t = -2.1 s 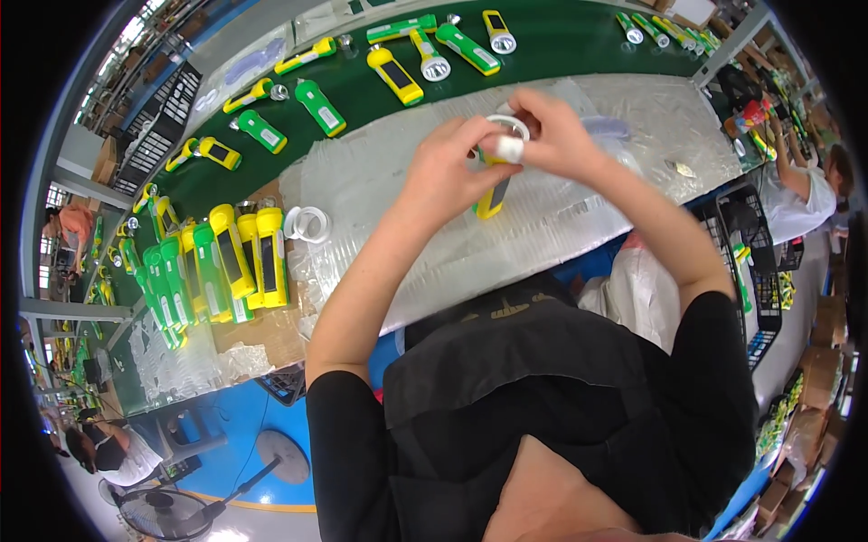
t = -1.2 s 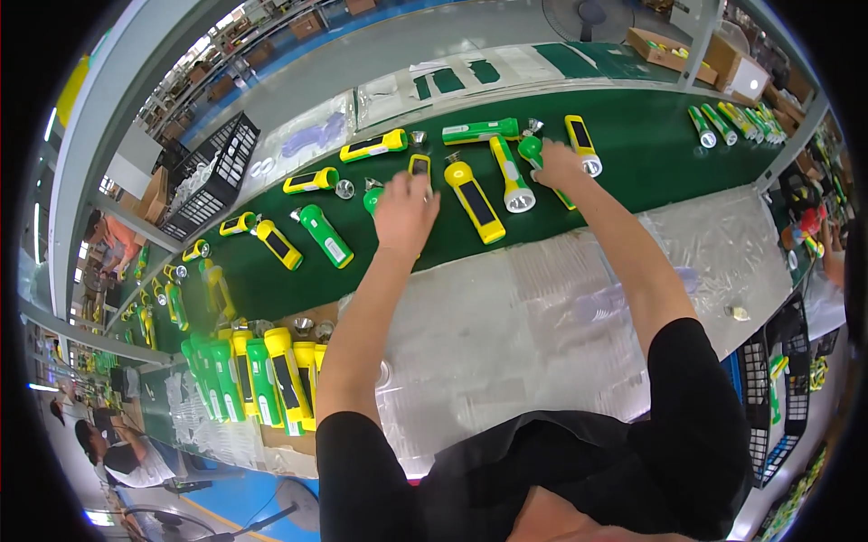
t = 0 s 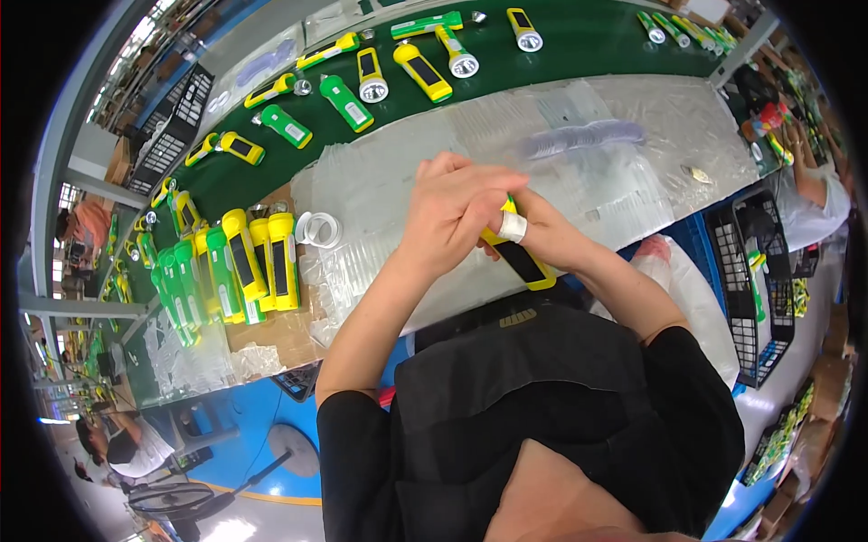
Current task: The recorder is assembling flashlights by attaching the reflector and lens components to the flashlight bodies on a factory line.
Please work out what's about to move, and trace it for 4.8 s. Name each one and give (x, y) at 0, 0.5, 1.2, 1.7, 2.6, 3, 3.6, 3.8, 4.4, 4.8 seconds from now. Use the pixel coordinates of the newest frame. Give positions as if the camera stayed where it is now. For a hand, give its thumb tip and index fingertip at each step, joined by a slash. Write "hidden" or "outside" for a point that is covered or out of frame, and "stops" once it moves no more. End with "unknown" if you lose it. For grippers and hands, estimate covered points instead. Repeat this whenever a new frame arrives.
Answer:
yellow and green flashlight: (521, 253) (573, 221) (523, 247) (469, 207) (493, 179) (498, 179) (514, 185) stops
white plastic lens ring: (320, 229) (320, 229) (320, 229) (320, 229) (472, 132) (477, 139) (529, 140) (525, 140) (521, 135) (521, 133)
left hand: (495, 190)/(510, 176) (532, 157)/(522, 123) (496, 218)/(506, 177) (406, 211)/(384, 163) (485, 166)/(469, 142) (491, 181)/(488, 144) (530, 175)/(523, 140) (533, 174)/(526, 139) (527, 165)/(520, 134) (532, 166)/(521, 134)
right hand: (487, 211)/(472, 203) (581, 174)/(546, 163) (506, 211)/(481, 193) (466, 177)/(441, 160) (477, 159)/(465, 131) (488, 162)/(472, 127) (551, 156)/(524, 124) (559, 146)/(525, 128) (527, 151)/(530, 118) (522, 153)/(532, 120)

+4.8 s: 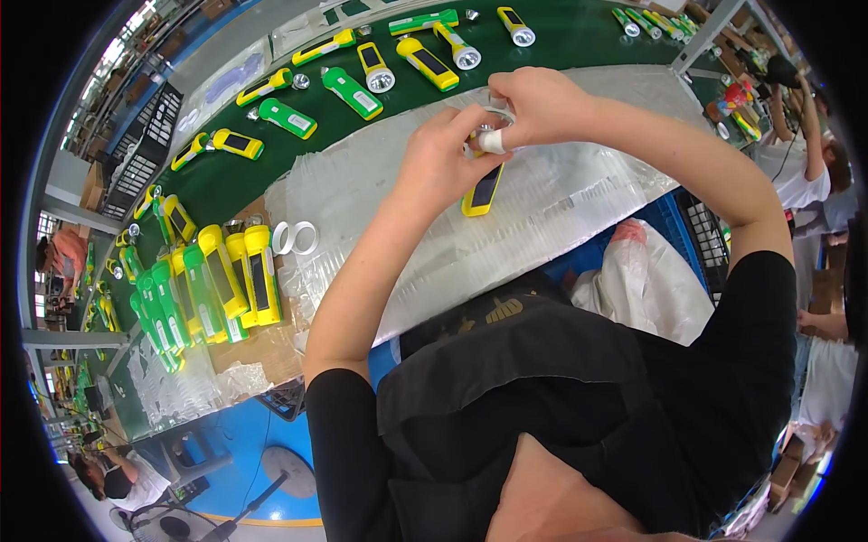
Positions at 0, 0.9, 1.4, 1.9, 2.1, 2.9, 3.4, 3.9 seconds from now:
yellow and green flashlight: (484, 180) (473, 170) (470, 120) (412, 30) (429, 44) stops
yellow and green flashlight: (423, 22) (423, 22) (423, 22) (437, 19) (445, 6) (514, 177) (549, 219) (574, 196)
white plastic lens ring: (494, 127) (464, 138) (440, 116) (444, 68) (446, 54) stops
left hand: (506, 160)/(494, 129) (479, 158)/(458, 137) (465, 107)/(459, 80) (437, 55)/(429, 42) (436, 60)/(427, 45) (467, 206)/(458, 168) (519, 185)/(526, 177) (508, 160)/(495, 127)
right hand: (496, 148)/(504, 115) (457, 201)/(469, 161) (486, 132)/(459, 111) (446, 30)/(442, 12) (459, 19)/(449, 2) (500, 163)/(474, 155) (503, 210)/(483, 192) (556, 167)/(529, 163)

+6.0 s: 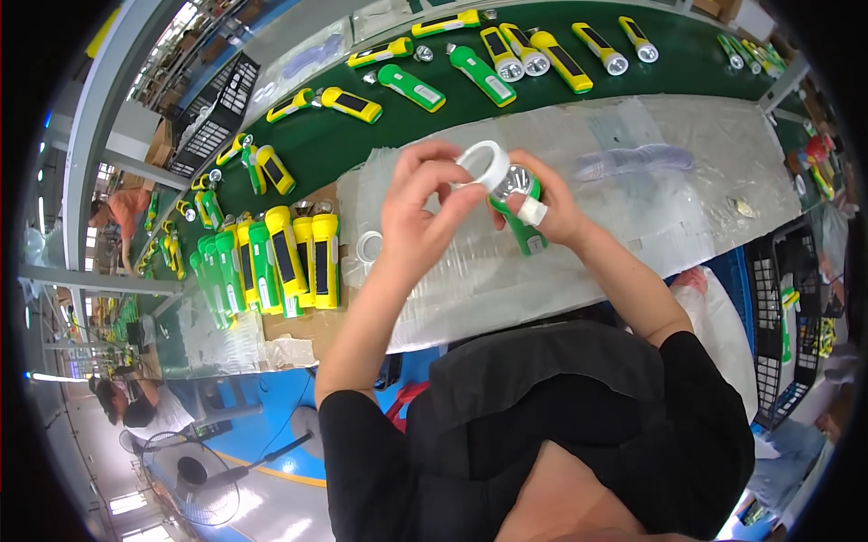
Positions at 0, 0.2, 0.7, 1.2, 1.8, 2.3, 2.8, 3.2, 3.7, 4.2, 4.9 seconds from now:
yellow and green flashlight: (521, 214) (522, 218) (533, 227) (551, 235) (545, 239) (536, 232) (518, 226) (493, 226) (495, 297) (490, 264) (326, 122)
yellow and green flashlight: (562, 61) (562, 61) (562, 61) (562, 61) (562, 61) (562, 61) (562, 61) (562, 61) (562, 61) (562, 61) (578, 53)
white plastic lens ring: (481, 167) (499, 179) (512, 187) (561, 199) (557, 199) (547, 186) (501, 213) (460, 211) (447, 268) (452, 235) (332, 146)
left hand: (463, 185)/(457, 171) (500, 208)/(504, 182) (510, 227)/(520, 185) (559, 223)/(556, 186) (564, 211)/(565, 177) (549, 209)/(551, 175) (535, 209)/(523, 161) (493, 203)/(498, 148) (465, 254)/(504, 161) (482, 231)/(484, 142) (342, 135)/(325, 131)
right hand: (503, 197)/(489, 168) (494, 211)/(481, 171) (514, 204)/(508, 155) (581, 210)/(567, 181) (557, 208)/(571, 163) (537, 205)/(561, 160) (508, 249)/(514, 214) (487, 267)/(493, 237) (497, 318)/(489, 297) (488, 299)/(491, 277) (583, 78)/(590, 51)

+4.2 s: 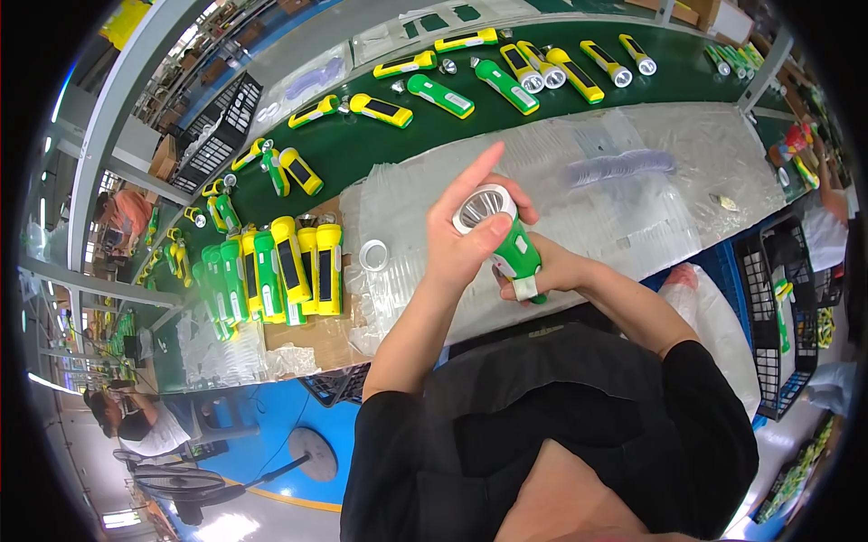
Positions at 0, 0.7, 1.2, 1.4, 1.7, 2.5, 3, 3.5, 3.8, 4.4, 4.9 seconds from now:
yellow and green flashlight: (509, 249) (339, 137) (330, 145) stops
yellow and green flashlight: (575, 75) (566, 70) (573, 56) (504, 57) (494, 78) (395, 137) (329, 138) (350, 130) (352, 134) (372, 138) (377, 125)
yellow and green flashlight: (506, 85) (506, 85) (506, 85) (506, 85) (522, 97) (395, 122) (337, 122) (361, 115) (365, 119) (383, 124) (400, 115)
yellow and green flashlight: (441, 96) (441, 96) (442, 89) (417, 84) (369, 90) (166, 289) (195, 316) (175, 266) (175, 266) hidden hidden
yellow and green flashlight: (381, 110) (381, 110) (381, 110) (381, 110) (391, 109) (197, 318) (214, 340) hidden hidden hidden hidden
yellow and green flashlight: (275, 172) (275, 172) (275, 172) (275, 172) (275, 172) (275, 172) (275, 172) (275, 172) (293, 171) (175, 253) hidden
white plastic lens ring: (484, 210) (345, 160) (331, 164) stops
left hand: (502, 218)/(498, 146) (353, 152)/(336, 148) (457, 97)/(416, 79) (436, 97)/(390, 74) (407, 106)/(352, 89) (190, 294)/(159, 288) (206, 315)/(181, 323) (214, 191)/(204, 190) (308, 158)/(294, 147) (189, 261)/(174, 259) (210, 215)/(203, 212)
right hand: (501, 295)/(502, 276) (574, 97)/(579, 71) (568, 72)/(576, 61) (523, 80)/(520, 58) (516, 93)/(510, 66) (426, 115)/(432, 111) (359, 121)/(368, 122) (377, 116)/(382, 118) (383, 118)/(386, 119) (402, 119)/(404, 120) (409, 118)/(412, 118)

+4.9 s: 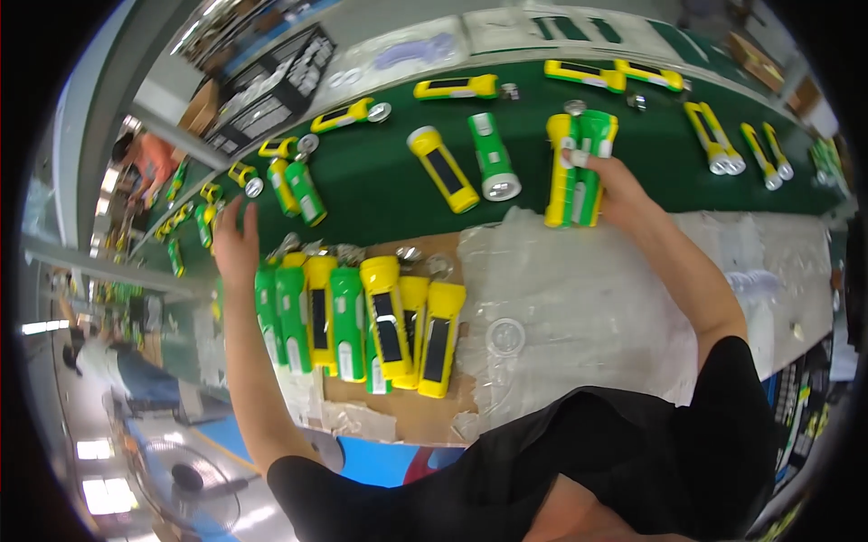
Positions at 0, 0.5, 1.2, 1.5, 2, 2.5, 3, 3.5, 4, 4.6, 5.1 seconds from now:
yellow and green flashlight: (560, 169) (666, 168) (638, 69) (656, 80) (654, 113) (645, 195) (637, 170) (779, 196) (805, 273) (825, 294) (825, 321)
yellow and green flashlight: (591, 167) (692, 173) (661, 85) (678, 96) (677, 130) (636, 205) (613, 170) (758, 186) (786, 286) (798, 318) (803, 266)
yellow and green flashlight: (456, 88) (464, 85) (592, 105) (592, 101) (580, 78) (565, 151) (605, 150) (755, 170) (784, 263) (794, 282) (794, 282)
yellow and green flashlight: (585, 75) (585, 75) (614, 76) (610, 80) (593, 54) (560, 142) (603, 148) (749, 173) (792, 275) (808, 283) (808, 283)
yellow and green flashlight: (650, 75) (650, 75) (650, 91) (664, 102) (669, 140) (626, 171) (634, 197) (782, 225) (793, 303) (808, 282) (812, 329)
left hand: (252, 210)/(243, 201) (448, 96)/(455, 67) (570, 106)/(586, 88) (579, 109)/(589, 89) (577, 105)/(563, 80) (583, 144)/(548, 145) (623, 144)/(602, 140) (772, 167)/(753, 152) (794, 265)/(779, 233) (801, 328)/(808, 325) (812, 269)/(812, 257)
right hand: (568, 156)/(562, 151) (675, 153)/(669, 149) (645, 77)/(648, 75) (673, 96)/(660, 85) (668, 142)/(649, 102) (666, 209)/(645, 184) (628, 159)/(622, 156) (770, 181)/(759, 165) (804, 266)/(811, 260) (827, 282)/(826, 287) (818, 323)/(819, 311)

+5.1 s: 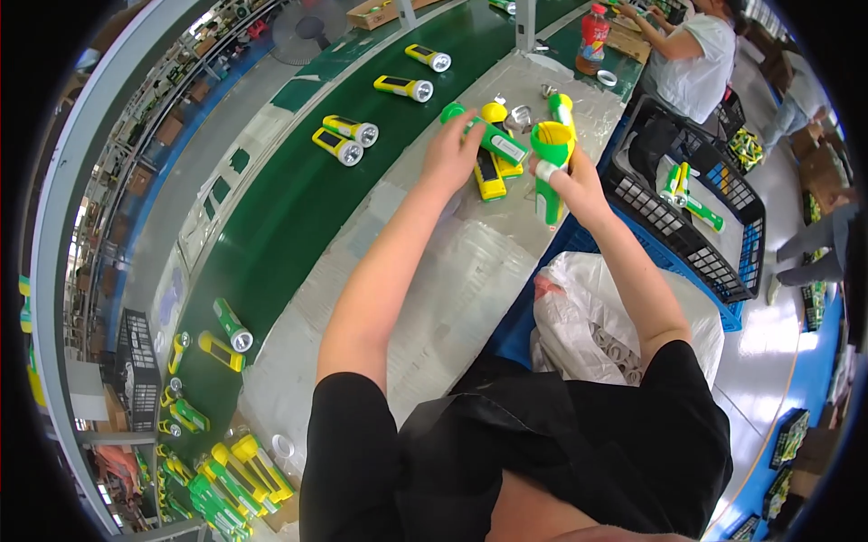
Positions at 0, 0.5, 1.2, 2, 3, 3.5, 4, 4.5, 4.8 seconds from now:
yellow and green flashlight: (551, 169) (431, 331) (420, 389) (421, 367) (363, 412) (329, 368) (332, 373) (332, 375) (342, 367)
white plastic lens ring: (282, 444) (282, 444) (282, 444) (282, 444) (282, 444) (264, 419) (278, 380) (292, 371) (307, 355)
left hand: (482, 130)/(481, 116) (364, 304)/(382, 283) (410, 418)/(382, 341) (362, 310)/(343, 287) (313, 429)/(300, 403) (279, 421)/(257, 407) (308, 393)/(284, 381) (326, 391)/(297, 368) (339, 362)/(312, 348)
right hand: (539, 162)/(539, 144) (400, 338)/(393, 292) (378, 393)/(365, 361) (381, 369)/(370, 340) (323, 421)/(310, 401) (296, 386)/(286, 360) (301, 390)/(280, 363) (316, 376)/(285, 351) (334, 342)/(303, 341)

